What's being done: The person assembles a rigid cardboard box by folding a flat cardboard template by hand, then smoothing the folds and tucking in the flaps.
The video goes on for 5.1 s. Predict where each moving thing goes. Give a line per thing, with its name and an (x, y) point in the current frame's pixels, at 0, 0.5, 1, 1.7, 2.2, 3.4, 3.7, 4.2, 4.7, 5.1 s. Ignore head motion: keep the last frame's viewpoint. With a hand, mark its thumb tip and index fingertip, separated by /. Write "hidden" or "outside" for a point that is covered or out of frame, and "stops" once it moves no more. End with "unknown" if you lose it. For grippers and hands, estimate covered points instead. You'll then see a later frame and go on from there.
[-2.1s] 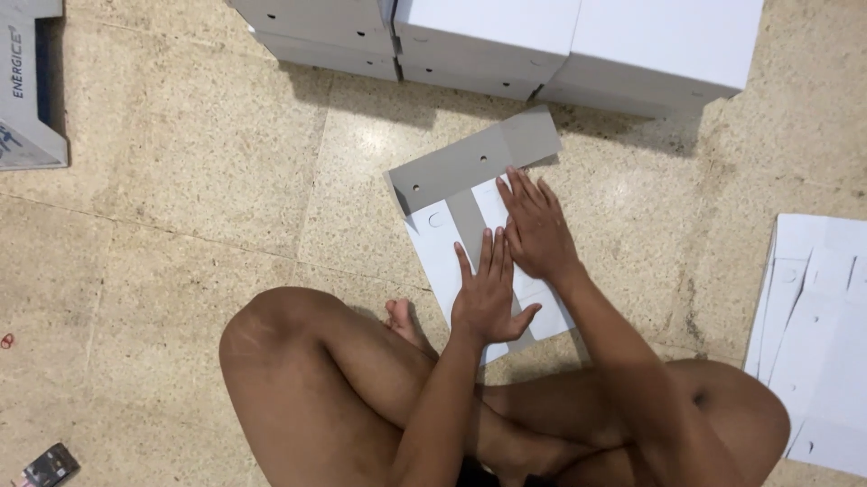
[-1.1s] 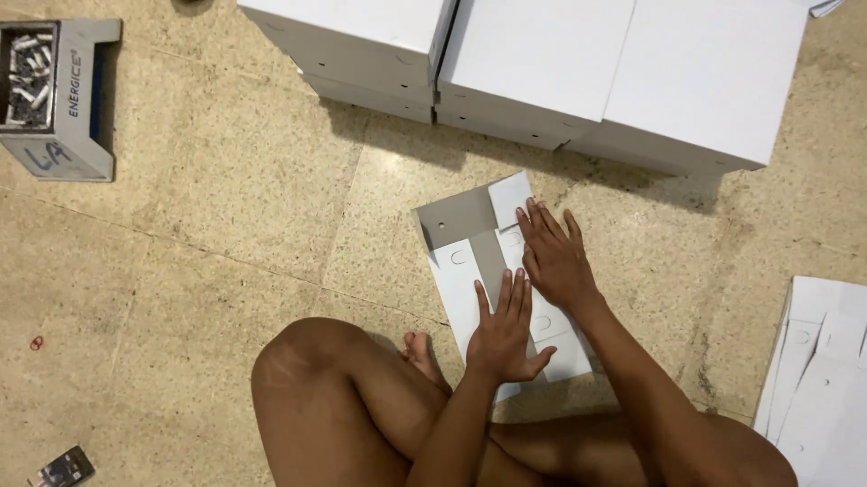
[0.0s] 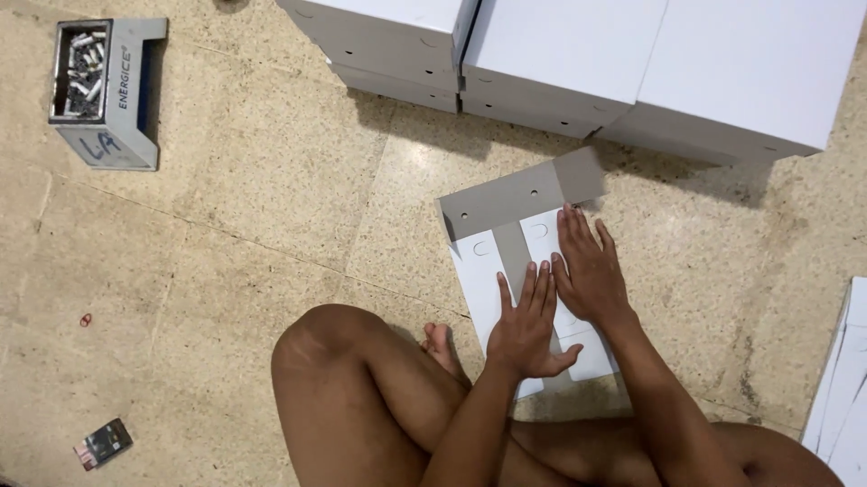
white and grey cardboard box template: (523, 279) (524, 278) (522, 280) (520, 282) (565, 293) (574, 323) (567, 292) (572, 296) (582, 304) (587, 303)
left hand: (577, 349)/(553, 279) (577, 349)/(553, 278) (577, 349)/(553, 281) (574, 348)/(552, 280) (586, 333)/(597, 280) (481, 344)/(482, 304) (518, 346)/(490, 291) (491, 309)/(476, 284) (363, 326)/(354, 318) (447, 334)/(416, 318)
right hand: (555, 253)/(556, 214) (531, 231)/(524, 191) (526, 224)/(534, 183) (567, 283)/(562, 247) (558, 368)/(613, 324) (651, 425)/(700, 400) (581, 398)/(614, 362) (598, 393)/(610, 370) (621, 385)/(635, 354) (619, 390)/(649, 353)

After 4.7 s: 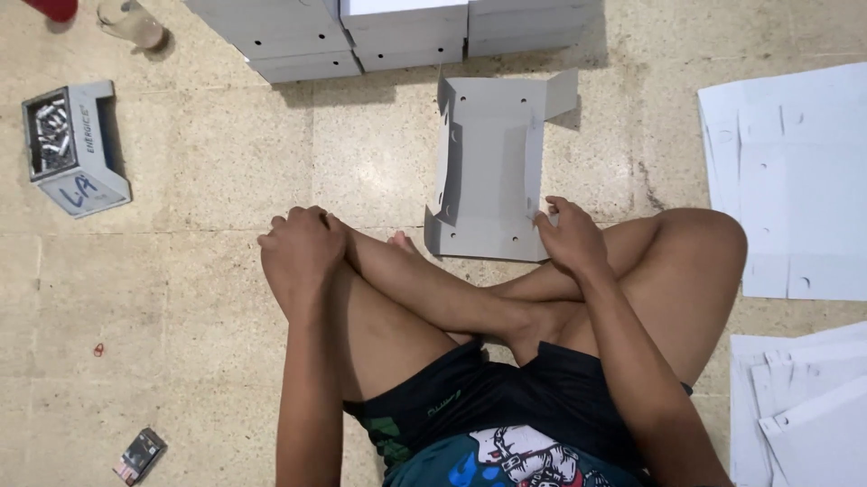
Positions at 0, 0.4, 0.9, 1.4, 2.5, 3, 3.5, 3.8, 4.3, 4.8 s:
white and grey cardboard box template: (490, 169) (492, 165) (493, 162) (482, 164) (496, 164) (496, 165) (493, 168) (490, 160) (489, 181) (474, 180)
left hand: (325, 222)/(321, 230) (400, 228)/(378, 236) (424, 241)/(416, 240) (422, 240)/(410, 243) (424, 243)/(414, 229) (422, 243)/(413, 227) (435, 223)/(414, 184) (440, 223)/(431, 204) (431, 216)/(426, 202) (413, 215)/(404, 207)
right hand: (539, 215)/(550, 201) (538, 219)/(559, 195) (536, 218)/(547, 203) (531, 223)/(536, 208) (536, 223)/(540, 224) (537, 224)/(541, 223) (527, 236)/(550, 201) (535, 223)/(538, 203) (514, 245)/(530, 234) (517, 248)/(532, 240)

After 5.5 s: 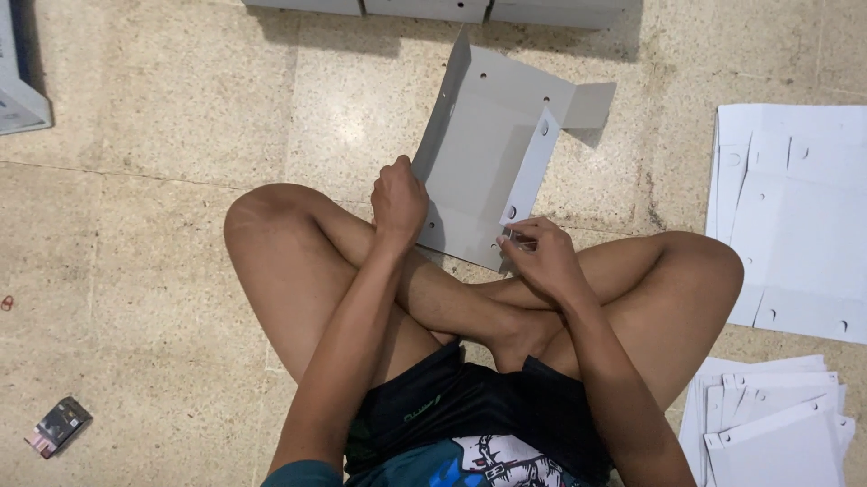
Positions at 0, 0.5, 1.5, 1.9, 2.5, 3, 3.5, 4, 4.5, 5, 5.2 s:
white and grey cardboard box template: (484, 160) (480, 163) (485, 138) (494, 144) (483, 156) (486, 164) (481, 153) (479, 144) (479, 154) (498, 177) (505, 180)
left hand: (416, 182)/(409, 180) (407, 184)/(405, 178) (427, 206)/(419, 197) (419, 180)/(421, 170) (432, 179)/(416, 187) (431, 227)/(422, 189) (424, 214)/(416, 177) (494, 237)/(485, 205) (481, 241)/(475, 229) (475, 276)/(476, 264) (471, 273)/(477, 263)
right hand: (500, 244)/(509, 233) (498, 250)/(511, 241) (500, 224)/(523, 190) (524, 205)/(535, 191) (508, 236)/(532, 207) (515, 242)/(536, 208) (517, 231)/(522, 214) (509, 249)/(509, 209) (556, 220)/(597, 182) (582, 211)/(618, 188) (581, 208)/(620, 171)

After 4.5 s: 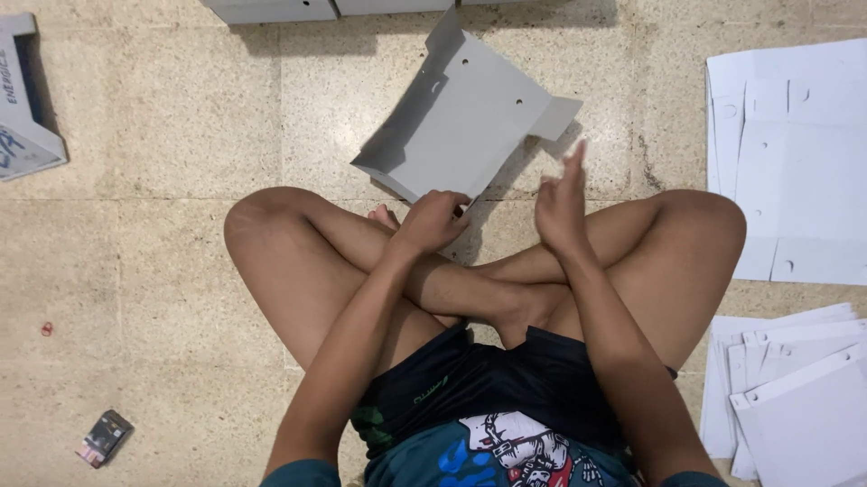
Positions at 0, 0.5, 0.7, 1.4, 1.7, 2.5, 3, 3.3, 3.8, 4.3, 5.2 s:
white and grey cardboard box template: (461, 129) (483, 150) (489, 151) (485, 139) (480, 129) (470, 172) stops
left hand: (472, 215)/(467, 205) (469, 249)/(471, 239) (466, 247)/(472, 237) (452, 230)/(452, 220) (439, 219)/(450, 197) (441, 243)/(455, 248) (440, 238)/(453, 245) (440, 237)/(455, 246) (438, 238)/(452, 247) (445, 242)/(453, 249) (444, 243)/(452, 249)
right hand: (546, 185)/(583, 141) (574, 174)/(609, 145) (570, 170)/(606, 127) (577, 164)/(599, 141) (570, 166)/(568, 149) (558, 180)/(608, 135) (565, 173)/(563, 167) (560, 188)/(554, 169) (573, 178)/(572, 166) (550, 186)/(567, 176) (551, 190)/(556, 192)

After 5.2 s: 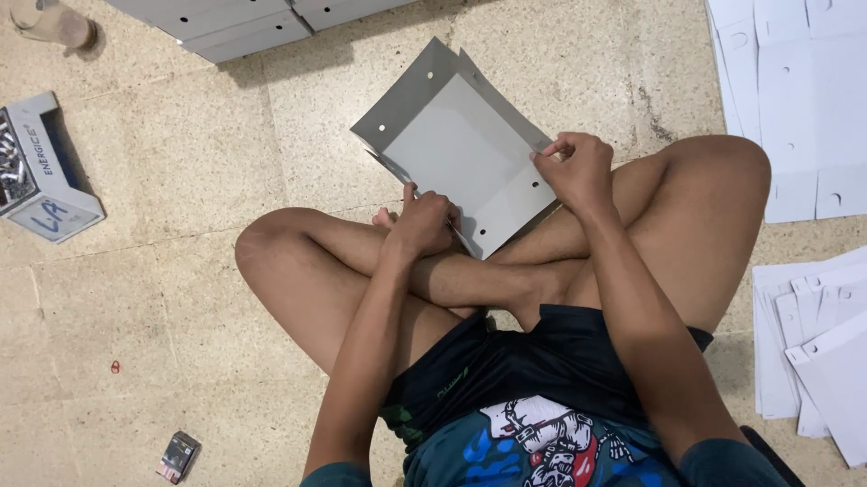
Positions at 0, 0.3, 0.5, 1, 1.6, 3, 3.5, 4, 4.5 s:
white and grey cardboard box template: (458, 152) (456, 149) (449, 136) (458, 137) (447, 146) (441, 108) (459, 119) (457, 117) (454, 125)
left hand: (444, 229)/(452, 234) (446, 226)/(454, 231) (433, 210)/(439, 201) (448, 201)/(389, 159) (408, 191)/(368, 164) (466, 210)/(466, 198) (456, 228)/(456, 215) (463, 222)/(457, 214) (449, 221)/(469, 192)
right hand: (541, 158)/(547, 160) (531, 160)/(539, 119) (538, 161)/(527, 139) (541, 137)/(540, 145) (524, 216)/(521, 148) (513, 201)/(496, 166) (532, 169)/(583, 107) (537, 167)/(585, 101) (528, 172)/(533, 124)

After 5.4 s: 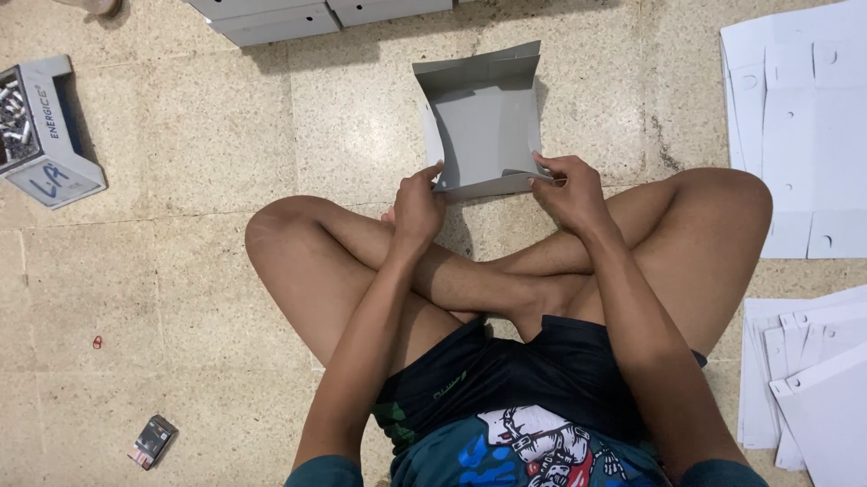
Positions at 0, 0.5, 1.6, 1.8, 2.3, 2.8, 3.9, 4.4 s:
white and grey cardboard box template: (482, 127) (481, 127) (480, 126) (474, 125) (466, 122) stops
left hand: (444, 192)/(436, 166) (447, 194)/(436, 168) (493, 229)/(490, 220) (484, 230)/(492, 222) (491, 219)/(497, 204) (493, 213)/(501, 194) (489, 200)/(495, 190) (489, 200)/(494, 190)
right hand: (534, 185)/(535, 158) (532, 185)/(535, 160) (503, 191)/(522, 192) (495, 192)/(522, 183) (494, 199)/(498, 199) (501, 211)/(502, 210) (514, 202)/(511, 205) (515, 202)/(514, 205)

